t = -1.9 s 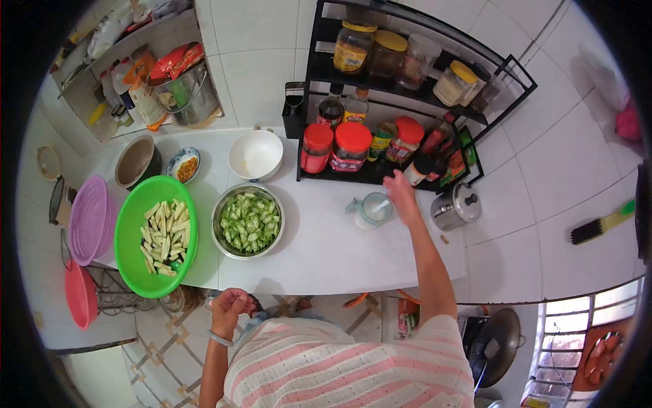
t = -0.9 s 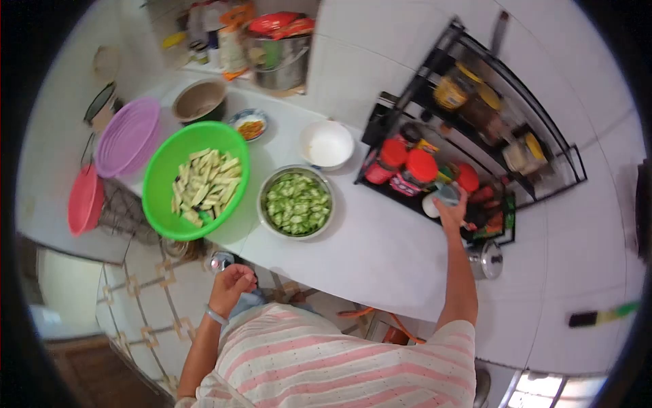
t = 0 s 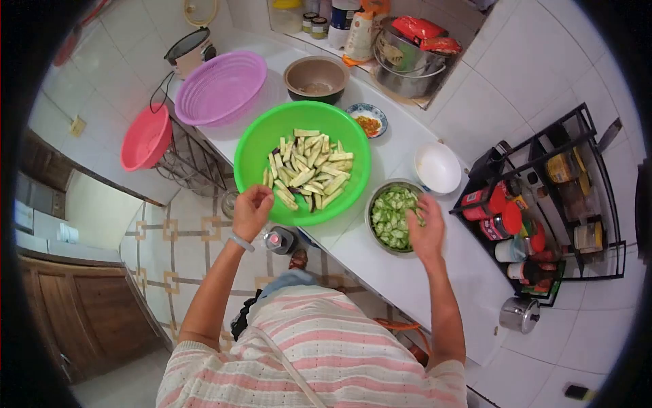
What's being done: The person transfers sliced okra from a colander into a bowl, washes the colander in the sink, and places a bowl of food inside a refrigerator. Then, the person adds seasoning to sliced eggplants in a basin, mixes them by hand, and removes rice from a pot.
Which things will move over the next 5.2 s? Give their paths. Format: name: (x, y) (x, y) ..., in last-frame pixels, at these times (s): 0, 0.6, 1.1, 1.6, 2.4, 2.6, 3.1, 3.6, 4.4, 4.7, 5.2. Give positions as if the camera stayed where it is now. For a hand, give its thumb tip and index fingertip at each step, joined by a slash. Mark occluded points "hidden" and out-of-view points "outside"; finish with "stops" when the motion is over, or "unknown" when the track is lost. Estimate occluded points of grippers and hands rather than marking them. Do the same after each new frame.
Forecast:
sliced eggplant strips: (308, 169) (305, 167) (304, 169) (307, 177) (297, 179) (299, 178) (310, 176) (304, 173) (311, 186) (311, 184) (297, 175)
left hand: (272, 198)/(272, 194) (255, 141)/(247, 112) (242, 159)/(237, 144) (241, 159)/(237, 144) (243, 161)/(238, 147) stops
right hand: (411, 214)/(424, 195) (313, 179)/(315, 144) (271, 153)/(287, 121) (304, 158)/(307, 132) (301, 183)/(302, 155) (272, 157)/(280, 134) (300, 161)/(302, 136) (291, 158)/(293, 132) (282, 200)/(268, 174) (304, 170)/(301, 151) (290, 167)/(295, 143)

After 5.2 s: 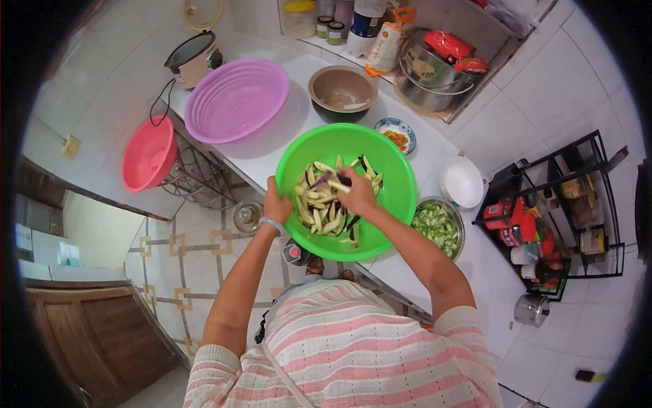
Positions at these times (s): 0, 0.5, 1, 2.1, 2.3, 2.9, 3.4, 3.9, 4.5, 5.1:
green plastic basin: (346, 192) (349, 190) (350, 188) (350, 187) (352, 187) (356, 188) (351, 184) (359, 184) (366, 177) (370, 171)
sliced eggplant strips: (332, 198) (341, 193) (334, 196) (340, 198) (341, 198) (344, 197) (337, 199) (332, 186) (345, 187) (348, 186)
left hand: (284, 194)/(278, 179) (284, 194)/(280, 178) (285, 194)/(280, 178) (286, 194)/(281, 180) (287, 193)/(282, 180) (290, 194)/(284, 180) (289, 192)/(281, 178) (291, 191)/(285, 175) stops
right hand: (336, 197)/(339, 169) (331, 192)/(325, 173) (331, 190)/(338, 170) (358, 189)/(361, 156) (354, 213)/(354, 178) (348, 182)/(345, 160) (369, 230)/(349, 201) (341, 201)/(335, 164) (361, 194)/(363, 165) (412, 145)/(412, 150)

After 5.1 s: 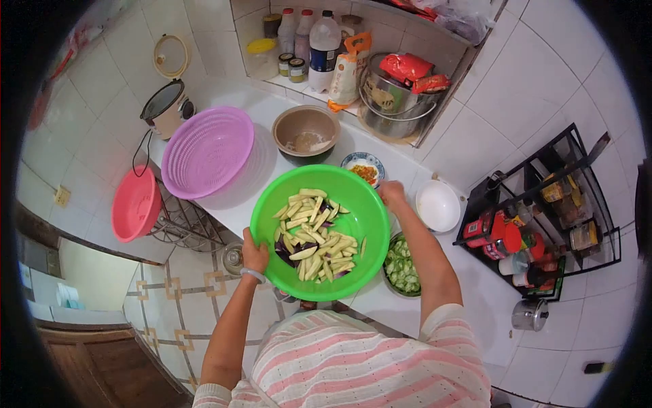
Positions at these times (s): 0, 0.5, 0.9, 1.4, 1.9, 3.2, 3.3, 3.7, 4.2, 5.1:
green plastic basin: (320, 233) (322, 229) (318, 228) (322, 233) (322, 233) (383, 184) (372, 182) stops
small blue-patterned dish of chopped chili: (363, 170) (411, 162) (436, 198) (436, 207) (435, 206) (425, 315) (426, 313) (430, 285) (412, 282) (386, 280)
white bowl: (438, 206) (438, 206) (438, 206) (438, 206) (438, 208) (426, 318) (428, 316) (430, 290) (414, 285) (388, 283)
steel bowl of sliced green vegetables: (405, 265) (405, 265) (405, 265) (405, 265) (405, 265) (405, 265) (405, 265) (434, 235) stops
brown rice cooker inner pot: (306, 134) (306, 134) (306, 134) (306, 134) (306, 134) (306, 134) (306, 134) (306, 134) (306, 134) (280, 130)
left hand: (262, 243)/(253, 228) (266, 240)/(260, 225) (261, 240)/(256, 224) (263, 242)/(257, 227) (264, 242)/(259, 228) (357, 199)/(349, 206) (372, 222)/(362, 234) (392, 212)/(403, 228) (303, 163)/(294, 182) (267, 157)/(269, 150)
right hand: (378, 183)/(379, 188) (417, 176)/(415, 175) (446, 210)/(442, 211) (447, 219)/(449, 222) (444, 228)/(441, 225) (439, 339)/(439, 327) (439, 337)/(440, 324) (439, 312)/(443, 298) (423, 310)/(425, 297) (397, 308)/(400, 294)

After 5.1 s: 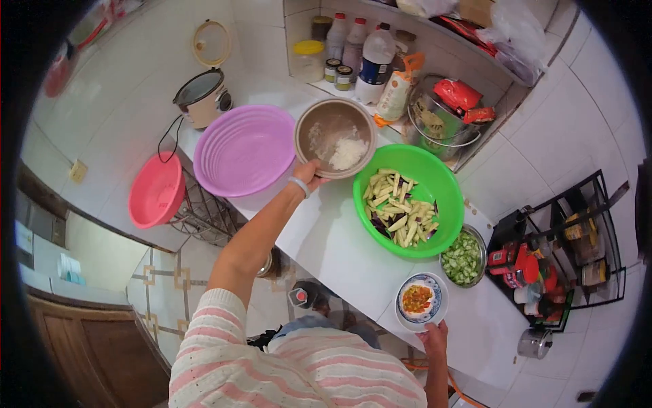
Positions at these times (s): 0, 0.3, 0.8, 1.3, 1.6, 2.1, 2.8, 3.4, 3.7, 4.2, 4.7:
small blue-patterned dish of chopped chili: (419, 299) (414, 307) (416, 301) (418, 304) (418, 304) (412, 301) (471, 313) (474, 331) (474, 323) (466, 323) (472, 320)
brown rice cooker inner pot: (334, 138) (340, 175) (326, 262) (333, 299) (327, 307) (293, 298) (335, 266) (385, 273) (397, 272) (382, 277) (386, 277)
left hand: (321, 164)/(321, 157) (314, 200)/(312, 185) (309, 289)/(311, 274) (314, 326)/(313, 304) (312, 332)/(311, 317) (281, 323)/(283, 309) (304, 287)/(308, 281) (346, 289)/(348, 286) (356, 289)/(358, 286) (346, 296)/(349, 291) (351, 298)/(351, 274)
right hand: (427, 326)/(430, 313) (426, 332)/(427, 320) (436, 327)/(433, 317) (454, 328)/(459, 316) (446, 325)/(448, 316) (428, 314)/(432, 318) (468, 329)/(470, 330) (470, 343)/(472, 348) (469, 337)/(472, 340) (464, 337)/(467, 342) (461, 341)/(460, 344)

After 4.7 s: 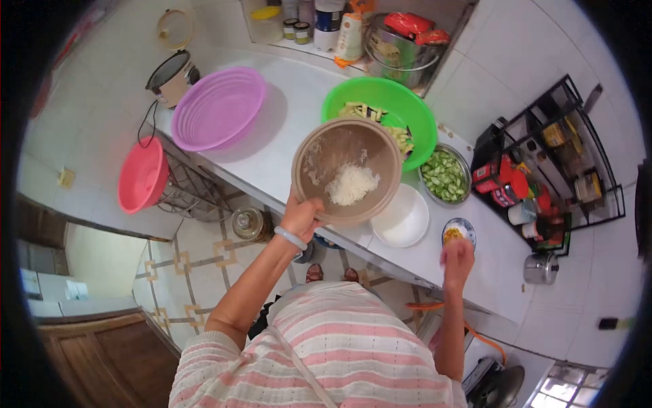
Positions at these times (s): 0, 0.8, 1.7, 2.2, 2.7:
brown rice cooker inner pot: (346, 171) (426, 178) (438, 177) (403, 166) (343, 166)
clump of white rice: (352, 185) (392, 177) (456, 198) (460, 228) (462, 231)
left hand: (321, 205)/(317, 185) (391, 194)/(384, 156) (412, 194)/(407, 165) (375, 192)/(374, 172) (320, 202)/(322, 196)
right hand: (453, 240)/(453, 245) (389, 182)/(401, 176) (465, 191)/(456, 183) (466, 223)/(468, 219) (419, 221)/(423, 229)

